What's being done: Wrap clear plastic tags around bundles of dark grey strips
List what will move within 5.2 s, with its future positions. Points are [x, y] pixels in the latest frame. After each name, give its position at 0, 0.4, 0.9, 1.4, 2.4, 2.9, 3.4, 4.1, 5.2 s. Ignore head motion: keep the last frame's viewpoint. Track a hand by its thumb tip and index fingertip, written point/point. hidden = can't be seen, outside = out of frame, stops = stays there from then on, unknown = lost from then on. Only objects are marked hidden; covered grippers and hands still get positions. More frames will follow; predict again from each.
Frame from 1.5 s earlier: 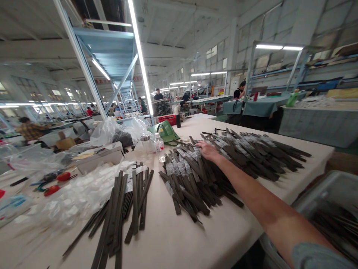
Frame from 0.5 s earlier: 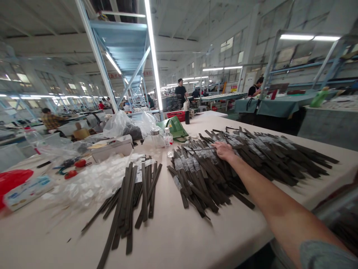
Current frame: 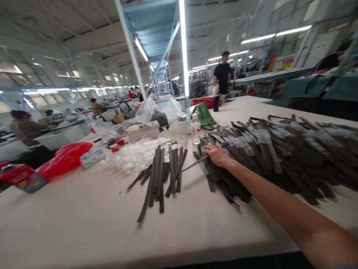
dark grey strip: [200, 160] [203, 161] [197, 182] [196, 183] [180, 205] [171, 202] [176, 198] [179, 213] [186, 213]
clear plastic tag sleeve: hidden hidden hidden [131, 169] [170, 230] [169, 235] [167, 235] [183, 258] [189, 249]
right hand: [211, 153]/[203, 153] [212, 152]/[204, 151] [191, 184]/[190, 183] [191, 185]/[189, 185] [170, 205]/[169, 203] [161, 225]/[160, 210] [172, 216]/[168, 209] [174, 245]/[179, 242] [182, 248]/[192, 247]

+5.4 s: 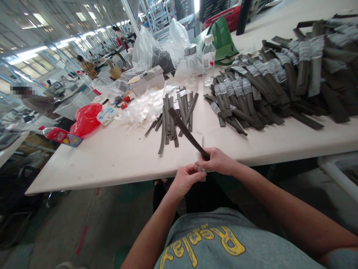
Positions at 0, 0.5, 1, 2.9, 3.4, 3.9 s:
dark grey strip: [195, 143] [225, 142] [244, 166] hidden hidden [176, 175]
clear plastic tag sleeve: [202, 164] [199, 145] [195, 137] hidden hidden [177, 175]
left hand: [207, 173]/[203, 175] [203, 161]/[202, 165] [199, 147]/[197, 154] unknown
right hand: [198, 163]/[205, 163] [223, 148]/[215, 147] [241, 166]/[232, 170] unknown

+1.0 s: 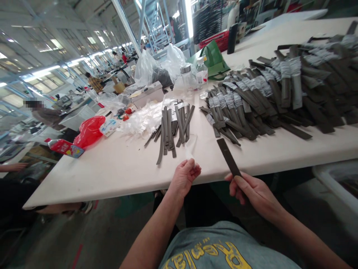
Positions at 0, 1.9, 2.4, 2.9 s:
dark grey strip: [237, 176] hidden hidden [171, 186]
clear plastic tag sleeve: [190, 149] hidden hidden [172, 187]

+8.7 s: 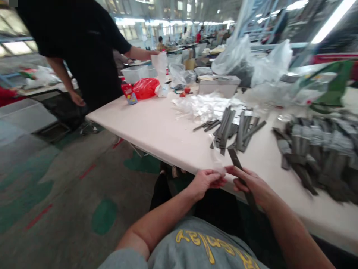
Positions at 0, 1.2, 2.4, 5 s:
dark grey strip: [245, 183] [277, 177] [234, 198] hidden
clear plastic tag sleeve: [217, 161] [224, 160] [220, 152] hidden
left hand: [223, 175]/[226, 176] [232, 172]/[230, 175] [227, 159]/[225, 160] unknown
right hand: [233, 169]/[228, 173] [265, 164]/[255, 167] [232, 200]/[224, 204] unknown

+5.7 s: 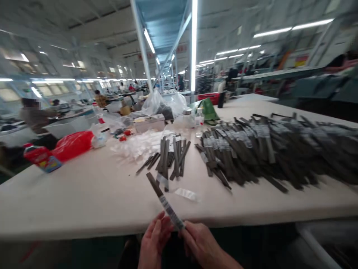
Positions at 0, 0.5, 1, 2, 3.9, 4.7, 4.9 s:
dark grey strip: [169, 210] [233, 153] hidden hidden hidden hidden hidden
dark grey strip: hidden hidden hidden hidden [171, 165] outside outside
clear plastic tag sleeve: [187, 194] [187, 194] [176, 188] [175, 224] outside [87, 268] [94, 267]
clear plastic tag sleeve: [163, 180] [163, 180] [163, 180] [161, 192] hidden hidden hidden
left hand: [161, 220]/[163, 215] [174, 229]/[174, 227] [176, 235]/[179, 234] [176, 232]/[181, 234] outside outside/[97, 263] outside/[107, 265]
right hand: [182, 225]/[180, 238] [228, 151]/[227, 149] [172, 187]/[176, 184] [157, 199]/[164, 198] [173, 162]/[170, 164] outside outside

